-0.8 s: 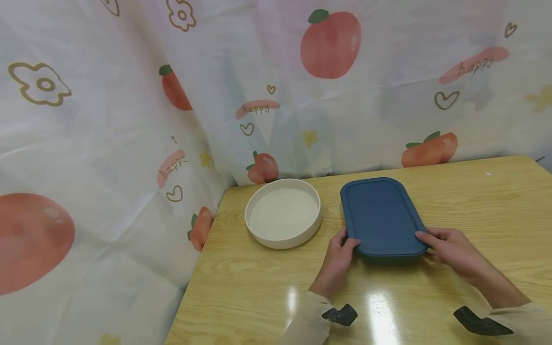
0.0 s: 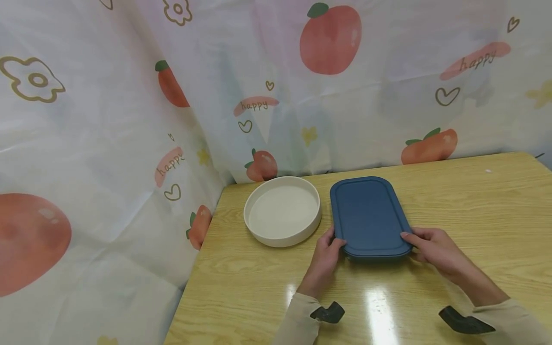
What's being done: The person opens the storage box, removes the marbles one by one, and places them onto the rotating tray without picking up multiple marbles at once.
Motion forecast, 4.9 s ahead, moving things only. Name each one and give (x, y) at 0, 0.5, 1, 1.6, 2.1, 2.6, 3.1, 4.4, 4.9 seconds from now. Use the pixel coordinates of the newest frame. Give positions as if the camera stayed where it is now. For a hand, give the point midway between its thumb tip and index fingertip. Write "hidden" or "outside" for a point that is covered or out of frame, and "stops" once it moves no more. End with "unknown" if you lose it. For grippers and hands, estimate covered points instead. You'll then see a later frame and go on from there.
left hand: (353, 229) (352, 230) (351, 230) (353, 230) (363, 236) (361, 237) (362, 239) (360, 241) (357, 240)
right hand: (411, 231) (410, 231) (410, 230) (412, 225) (374, 229) (356, 246) (356, 248) (355, 243) (356, 241)

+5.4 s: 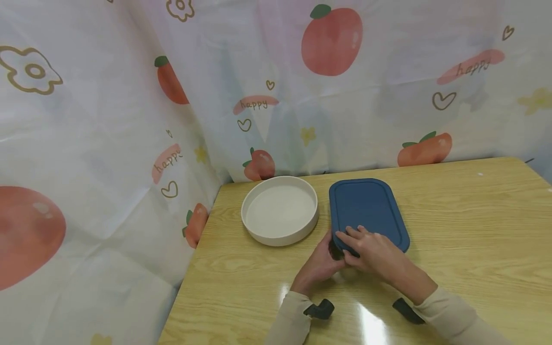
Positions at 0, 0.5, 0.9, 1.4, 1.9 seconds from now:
blue box lid: (368, 217) (368, 216) (369, 215) (371, 211) (378, 196)
right hand: (350, 242) (350, 243) (351, 240) (357, 230) (385, 213)

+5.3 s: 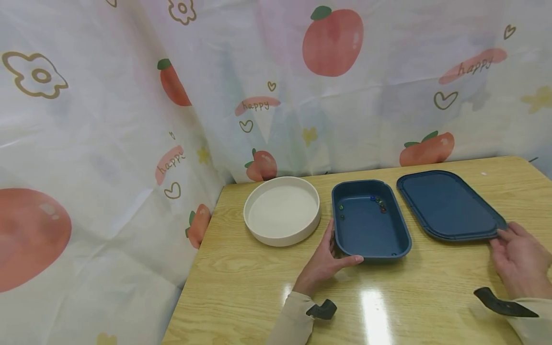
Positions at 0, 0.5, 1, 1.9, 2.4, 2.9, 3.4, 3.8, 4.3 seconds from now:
left hand: (354, 234) (354, 235) (354, 234) (353, 234) (353, 234) (352, 234) (298, 213) (259, 207) (260, 216)

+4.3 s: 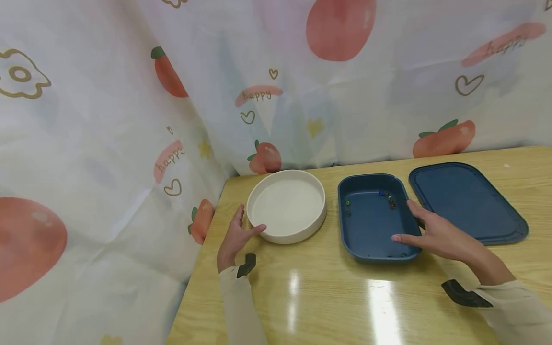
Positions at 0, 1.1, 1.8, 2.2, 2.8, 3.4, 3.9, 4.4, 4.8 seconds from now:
right hand: (410, 216) (409, 216) (408, 215) (408, 216) (408, 183) (363, 174) (355, 190) (357, 201) (356, 203)

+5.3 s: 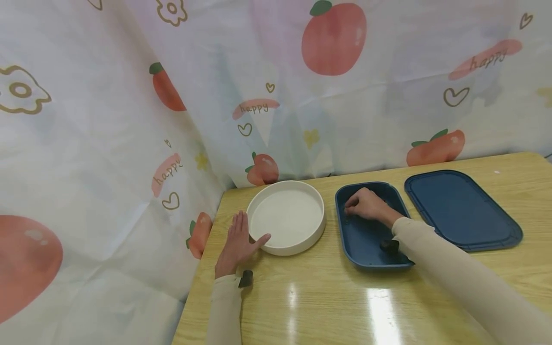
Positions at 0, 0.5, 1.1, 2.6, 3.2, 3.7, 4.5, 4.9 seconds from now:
yellow-green glass marble: (346, 210) (345, 195) (331, 182) (285, 207) (287, 212) (287, 215) (285, 240) (285, 240)
right hand: (353, 209) (354, 193) (341, 182) (295, 205) (297, 211) (297, 212) (301, 205) (313, 199)

